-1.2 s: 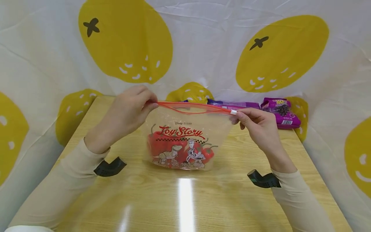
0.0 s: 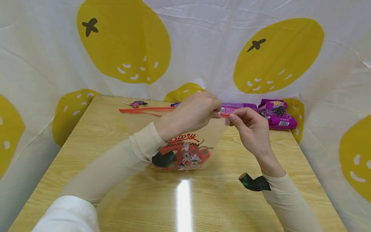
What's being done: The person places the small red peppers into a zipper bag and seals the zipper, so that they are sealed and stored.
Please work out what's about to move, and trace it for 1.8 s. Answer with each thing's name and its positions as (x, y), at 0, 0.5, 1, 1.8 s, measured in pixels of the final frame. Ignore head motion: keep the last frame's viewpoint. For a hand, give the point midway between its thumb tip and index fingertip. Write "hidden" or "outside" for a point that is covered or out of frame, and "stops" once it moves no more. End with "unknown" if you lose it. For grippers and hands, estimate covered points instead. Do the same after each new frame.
left hand: (218, 115) (201, 112) (173, 107) unknown

